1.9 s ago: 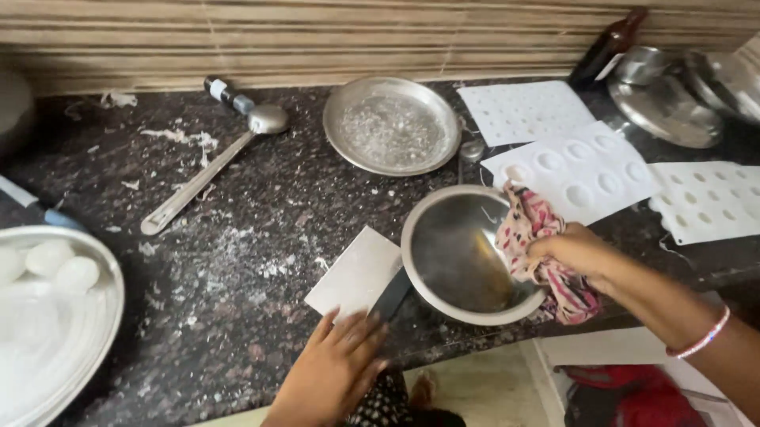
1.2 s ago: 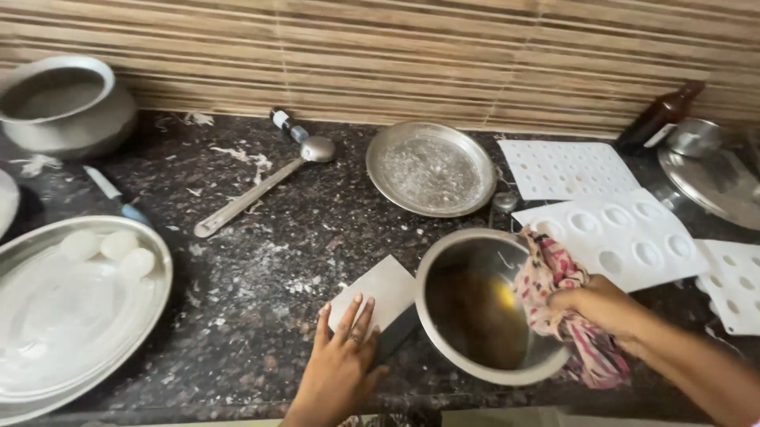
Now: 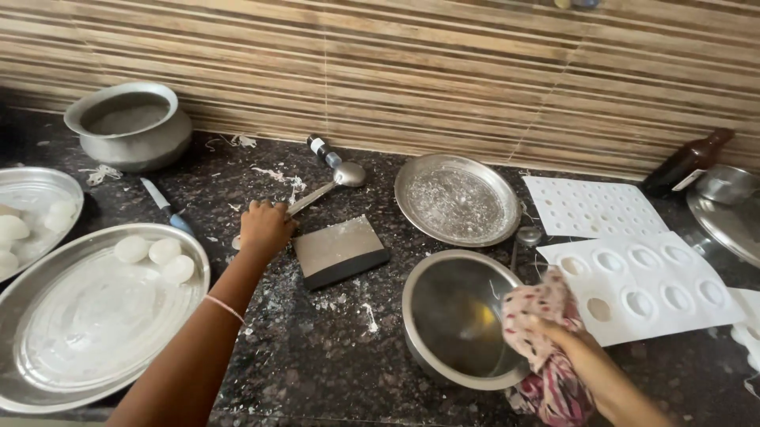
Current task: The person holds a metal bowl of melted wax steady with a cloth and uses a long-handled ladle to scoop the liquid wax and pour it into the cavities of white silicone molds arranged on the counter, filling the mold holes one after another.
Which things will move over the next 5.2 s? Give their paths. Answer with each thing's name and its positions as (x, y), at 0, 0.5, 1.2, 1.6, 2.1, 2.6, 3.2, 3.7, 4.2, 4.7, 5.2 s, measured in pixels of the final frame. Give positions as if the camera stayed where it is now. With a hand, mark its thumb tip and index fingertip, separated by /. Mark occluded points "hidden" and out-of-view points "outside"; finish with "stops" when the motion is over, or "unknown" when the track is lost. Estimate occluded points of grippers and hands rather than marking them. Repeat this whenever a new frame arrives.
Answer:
pink patterned cloth: (546, 344) (627, 373) (758, 420) outside outside outside (656, 387) (581, 406) (400, 411) (429, 410) (427, 413)
long-handled steel ladle: (304, 203) (300, 182) (383, 252) (737, 361) (738, 345) (695, 321) hidden hidden hidden (538, 317) (555, 338)
white silicone mold with eight large cavities: (639, 283) (639, 283) (639, 283) (639, 283) (608, 281) (643, 296) (641, 283) stops
left hand: (295, 220)/(282, 214) (288, 203)/(271, 210) (339, 257)/(354, 266) (627, 399)/(626, 397) (656, 378)/(653, 384) (653, 361)/(657, 366) (673, 422)/(662, 408) outside/(519, 399) outside/(278, 414) (370, 348)/(365, 333) (391, 338)/(389, 325)

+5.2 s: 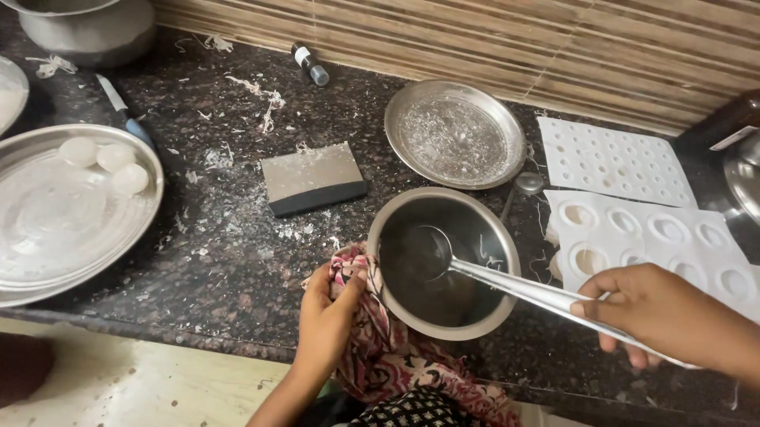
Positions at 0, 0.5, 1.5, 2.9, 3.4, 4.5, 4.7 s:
pink patterned cloth: (386, 350) (403, 341) (411, 301) (400, 301) stops
long-handled steel ladle: (537, 293) (564, 319) (661, 293) outside outside (729, 296) (731, 294)
left hand: (359, 273)/(361, 260) (393, 266)/(393, 245) (417, 325)/(408, 309) (345, 305)/(341, 296) stops
right hand: (583, 312)/(587, 316) (614, 346)/(616, 353) (728, 321)/(727, 333) outside outside outside outside

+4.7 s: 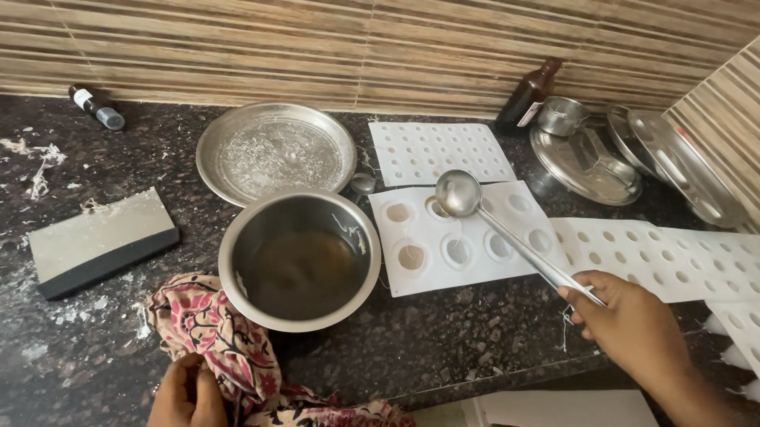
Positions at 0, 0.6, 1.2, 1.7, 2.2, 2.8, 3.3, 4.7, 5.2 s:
long-handled steel ladle: (534, 259) (541, 246) (403, 247) (390, 277) (428, 261) (517, 235) (547, 239) (544, 245) (544, 245)
left hand: (204, 367)/(201, 359) (208, 372)/(204, 361) (203, 367)/(202, 361) (204, 367)/(202, 361) (180, 380)/(186, 371) (184, 372)/(187, 366) (184, 374)/(189, 371) (184, 375)/(188, 369) (189, 374)/(194, 366)
right hand: (561, 295)/(569, 290) (591, 289)/(588, 292) (436, 264)/(445, 248) (435, 282)/(459, 295) (474, 275)/(490, 290) (568, 261)/(580, 282) (592, 270)/(599, 284) (582, 276)/(591, 289) (572, 284)/(585, 288)

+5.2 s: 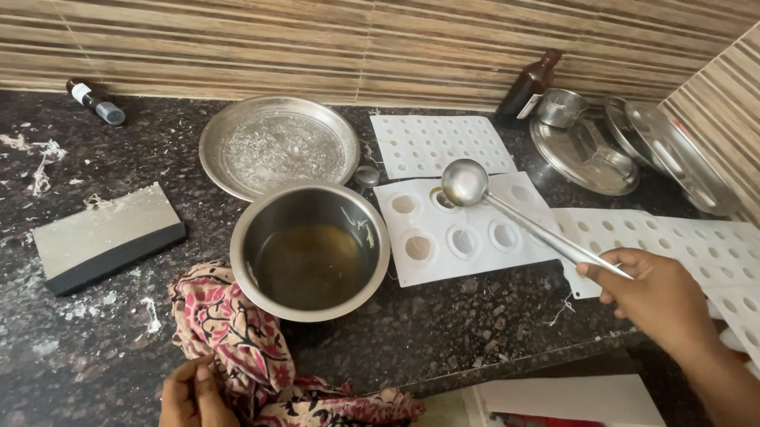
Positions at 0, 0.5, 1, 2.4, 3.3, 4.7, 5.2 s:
long-handled steel ladle: (551, 236) (544, 242) (410, 252) (551, 218) (564, 228) (564, 223) (545, 229)
left hand: (199, 368)/(204, 360) (188, 380)/(190, 378) (211, 371)/(202, 364) (161, 372)/(164, 371) (149, 375)/(155, 375) (160, 367)/(166, 365) (175, 364)/(175, 355)
right hand: (579, 274)/(591, 277) (593, 286)/(598, 294) (460, 282)/(477, 267) (605, 247)/(614, 267) (614, 255)/(628, 270) (606, 262)/(626, 272) (599, 269)/(613, 285)

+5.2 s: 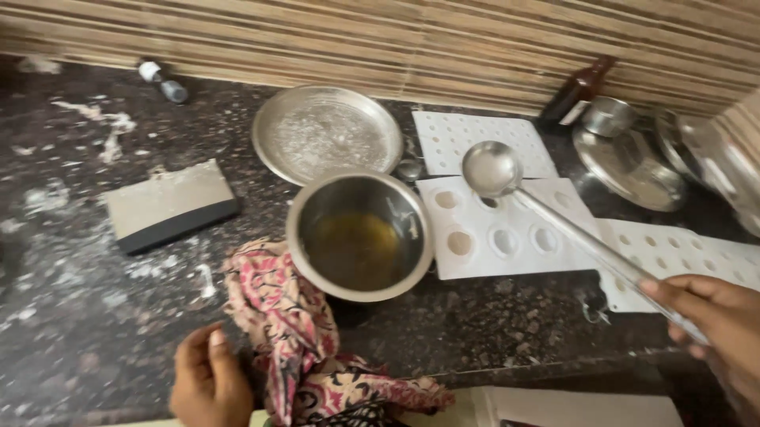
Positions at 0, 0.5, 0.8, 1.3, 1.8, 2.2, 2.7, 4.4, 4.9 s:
long-handled steel ladle: (584, 242) (441, 251) (420, 263) (487, 247) (590, 239) (603, 239) (604, 237) (610, 289) (610, 295)
left hand: (214, 336)/(214, 328) (220, 333)/(220, 327) (221, 332)/(221, 326) (218, 333)/(216, 329) (203, 337)/(206, 339) (198, 340)/(200, 342) (200, 337)/(201, 339) (186, 327)/(189, 327) (434, 346)/(440, 345)
right hand: (640, 288)/(653, 306) (478, 281)/(498, 262) (473, 277)/(492, 285) (553, 276)/(561, 293) (649, 276)/(649, 290) (663, 277)/(663, 290) (663, 277)/(672, 295) (675, 352)/(679, 367) (664, 366)/(672, 368)

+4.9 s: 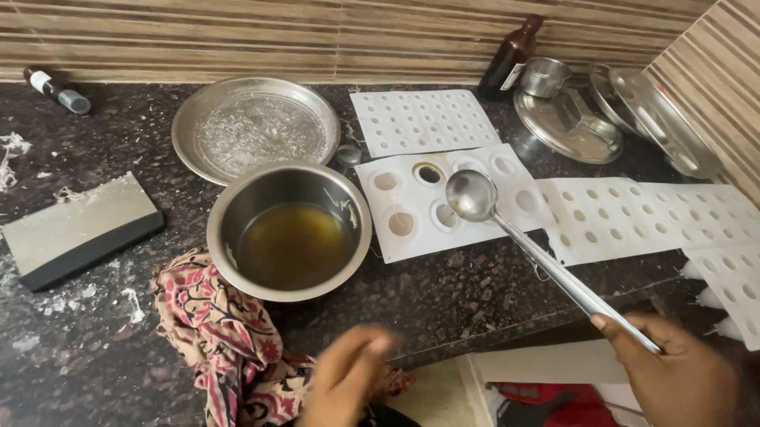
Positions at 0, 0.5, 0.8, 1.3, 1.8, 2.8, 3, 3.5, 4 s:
long-handled steel ladle: (550, 263) (567, 254) (577, 241) (565, 226) (406, 224) (408, 246) (427, 241) (512, 227) (578, 254)
white silicone mold with eight large cavities: (452, 202) (454, 199) (462, 202) stops
left hand: (376, 345)/(385, 342) (437, 239)/(446, 248) (444, 242)/(450, 251) (450, 262)/(449, 271) (340, 369)/(337, 370) (221, 343)/(193, 333) (191, 335)/(172, 331) (162, 284)/(138, 283) (160, 263)/(140, 263)
right hand: (603, 327)/(612, 326) (629, 310)/(627, 326) (643, 300)/(649, 314) (633, 271)/(643, 283) (464, 244)/(474, 222) (459, 252)/(473, 262) (485, 249)/(499, 263) (581, 260)/(590, 275) (650, 296)/(665, 311)

